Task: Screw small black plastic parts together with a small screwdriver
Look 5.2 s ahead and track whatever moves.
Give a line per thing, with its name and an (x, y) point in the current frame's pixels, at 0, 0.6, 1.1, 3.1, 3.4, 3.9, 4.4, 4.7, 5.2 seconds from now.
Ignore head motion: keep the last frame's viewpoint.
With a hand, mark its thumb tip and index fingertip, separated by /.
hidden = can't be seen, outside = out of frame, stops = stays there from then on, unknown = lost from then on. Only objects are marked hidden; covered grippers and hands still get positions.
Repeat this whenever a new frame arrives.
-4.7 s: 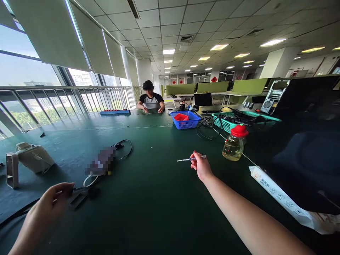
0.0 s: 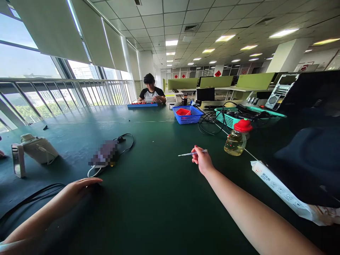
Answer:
small black plastic part: (96, 188) (96, 191) (96, 191) (97, 189) (98, 189) (97, 192) (97, 193) (137, 165) (174, 157)
left hand: (93, 187)/(100, 181) (94, 193)/(96, 189) (92, 188)/(97, 182) (89, 194)/(99, 181) (94, 192)/(98, 177) (92, 198)/(97, 183) (96, 196)/(98, 188) (136, 169)/(137, 161) (176, 159)/(176, 154)
right hand: (193, 144)/(192, 153) (193, 145)/(192, 153) (193, 144)/(192, 153) (193, 145)/(192, 154) (193, 145)/(192, 154) (192, 145)/(192, 154) (193, 145)/(192, 153) (192, 145)/(190, 152) (190, 149)/(189, 146)

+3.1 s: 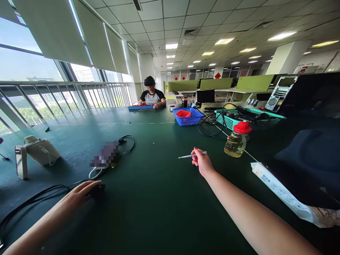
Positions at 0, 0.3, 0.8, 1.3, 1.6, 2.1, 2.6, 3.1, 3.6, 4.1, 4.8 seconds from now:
small screwdriver: (192, 155) (192, 155) (193, 155) (192, 155) (192, 154) (193, 150) (188, 158) (186, 159) (186, 160) (186, 157) (186, 155)
small black plastic part: (98, 191) (99, 190) (98, 193) (99, 194) (137, 166) (175, 158) stops
left hand: (90, 196)/(100, 182) (95, 193)/(99, 179) (93, 200)/(98, 185) (98, 198)/(100, 189) (137, 171)/(138, 163) (176, 161)/(177, 156) (175, 163)/(175, 154) (175, 164)/(175, 157) stops
right hand: (193, 146)/(192, 155) (193, 146)/(192, 155) (192, 147)/(192, 155) (193, 146)/(192, 155) (192, 147)/(191, 154) (190, 150)/(189, 148) (185, 155)/(184, 160) (184, 158)/(182, 161) (184, 159)/(182, 163) (183, 156)/(183, 158) (184, 153)/(185, 156)

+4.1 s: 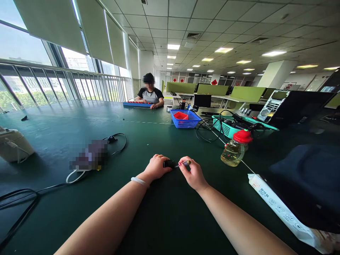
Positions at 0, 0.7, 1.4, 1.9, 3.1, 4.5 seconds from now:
small screwdriver: (183, 164) (183, 162) (180, 165) (176, 170) (179, 163) (178, 165)
right hand: (180, 162)/(180, 165) (182, 159)/(183, 162) (177, 165)/(179, 156) (175, 170)/(168, 170) (177, 163)/(176, 161) (176, 164)/(175, 163)

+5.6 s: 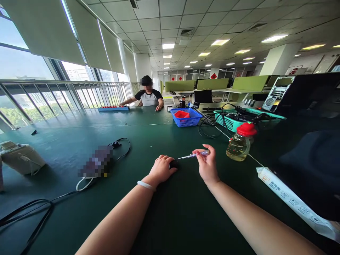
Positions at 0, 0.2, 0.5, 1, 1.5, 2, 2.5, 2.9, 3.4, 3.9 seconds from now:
small screwdriver: (194, 155) (196, 156) (193, 157) (194, 157) (190, 159) (189, 160) (183, 169) (184, 162) (191, 160) (193, 159)
right hand: (197, 151)/(202, 147) (199, 149)/(204, 147) (192, 152)/(196, 148) (196, 151)/(199, 148) (189, 156)/(188, 150) (189, 158)/(187, 151) (183, 169)/(177, 165) (183, 161)/(182, 156) (192, 157)/(193, 152) (195, 156)/(196, 150)

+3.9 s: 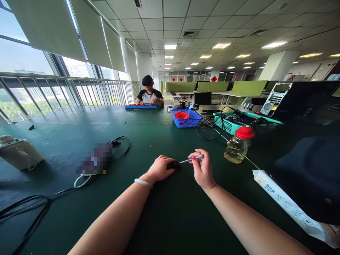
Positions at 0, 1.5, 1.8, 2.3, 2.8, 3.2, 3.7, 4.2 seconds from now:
right hand: (194, 157)/(195, 151) (195, 150)/(199, 147) (194, 151)/(197, 150) (193, 152)/(196, 152) stops

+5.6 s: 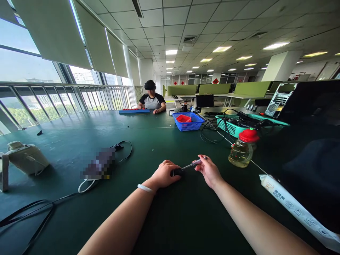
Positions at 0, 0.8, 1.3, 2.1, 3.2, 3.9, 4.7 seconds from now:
right hand: (198, 154)/(199, 156) (203, 153)/(204, 155) (203, 153)/(202, 153) (202, 152)/(204, 156) (205, 153)/(205, 153) (201, 151)/(202, 152) (200, 153)/(201, 155)

